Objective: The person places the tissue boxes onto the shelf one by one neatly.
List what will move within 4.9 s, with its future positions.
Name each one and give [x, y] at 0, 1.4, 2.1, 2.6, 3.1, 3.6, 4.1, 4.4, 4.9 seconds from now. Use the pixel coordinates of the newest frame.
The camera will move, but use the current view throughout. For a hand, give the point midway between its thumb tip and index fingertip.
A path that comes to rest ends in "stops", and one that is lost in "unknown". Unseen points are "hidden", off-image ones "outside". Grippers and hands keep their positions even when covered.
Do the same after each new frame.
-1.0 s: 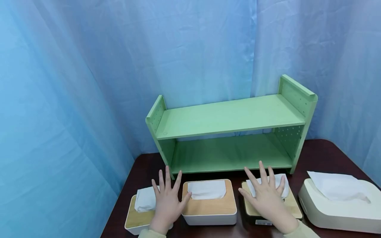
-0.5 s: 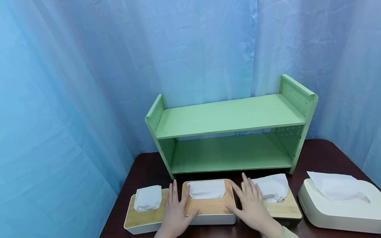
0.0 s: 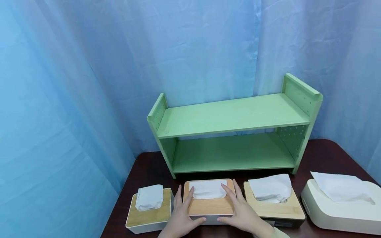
white tissue box with orange wooden lid: [210, 200] [209, 201] [212, 175] [212, 171] [210, 167] [209, 162] [208, 159] stops
left hand: [203, 199] [203, 200] [205, 177] [205, 173] [204, 168] [203, 160] [201, 157] [201, 157] [198, 163]
right hand: [221, 199] [222, 202] [225, 178] [225, 173] [223, 167] [221, 160] [220, 157] [224, 155] [231, 164]

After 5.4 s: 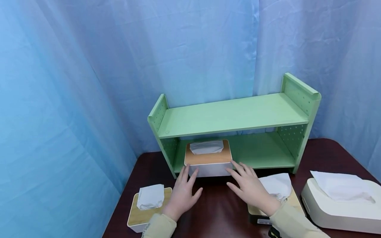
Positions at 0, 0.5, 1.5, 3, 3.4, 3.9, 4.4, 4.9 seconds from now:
white tissue box with orange wooden lid: [208, 157] [208, 156] [203, 149] stops
left hand: [203, 177] [204, 178] [201, 165] [203, 166] [212, 173] [224, 182] [233, 187] [249, 193]
right hand: [229, 174] [225, 175] [218, 164] [223, 165] [233, 171] [247, 179] [262, 186] [277, 188]

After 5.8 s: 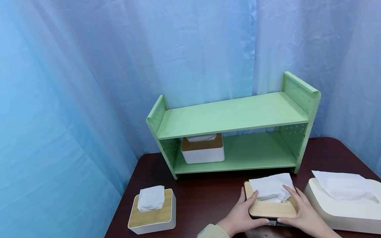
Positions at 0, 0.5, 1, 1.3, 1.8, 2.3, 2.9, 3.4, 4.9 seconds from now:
black tissue box with pale wooden lid: [272, 200] [272, 201] [272, 200] [268, 196] [259, 179] [257, 175] [256, 170] [255, 165] [256, 160]
left hand: [265, 203] [262, 204] [262, 203] [258, 200] [249, 184] [248, 179] [248, 174] [246, 167] [255, 185]
right hand: [283, 200] [284, 204] [283, 204] [280, 200] [270, 182] [267, 177] [267, 174] [267, 166] [269, 182]

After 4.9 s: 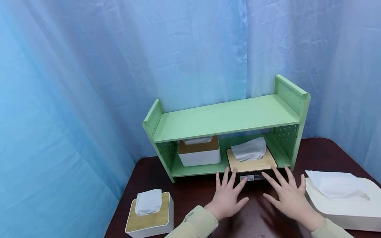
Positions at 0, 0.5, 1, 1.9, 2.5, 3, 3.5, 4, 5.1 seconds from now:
black tissue box with pale wooden lid: [251, 161] [252, 153] [251, 149] stops
right hand: [264, 182] [264, 171] [263, 165] [263, 164] [261, 170] [255, 182] [252, 188] [247, 188] [202, 197]

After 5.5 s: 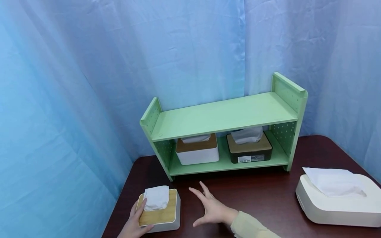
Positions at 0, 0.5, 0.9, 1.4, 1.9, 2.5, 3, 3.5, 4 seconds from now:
white tissue box with yellow bamboo lid: [158, 210] [167, 207] [178, 205] [190, 202] [200, 199] [208, 198] [209, 198] [208, 191] [201, 165]
left hand: [155, 210] [165, 207] [175, 206] [187, 203] [197, 200] [202, 201] [202, 201] [200, 196] [192, 174]
right hand: [194, 203] [192, 207] [192, 209] [199, 205] [210, 201] [219, 200] [221, 200] [221, 196] [216, 169]

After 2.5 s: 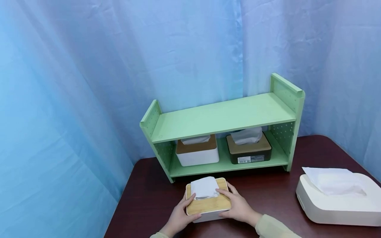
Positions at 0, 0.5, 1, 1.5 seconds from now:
white tissue box with yellow bamboo lid: [208, 199] [209, 199] [209, 192] [201, 165]
left hand: [202, 202] [203, 202] [201, 197] [191, 175]
right hand: [219, 201] [221, 201] [221, 196] [216, 170]

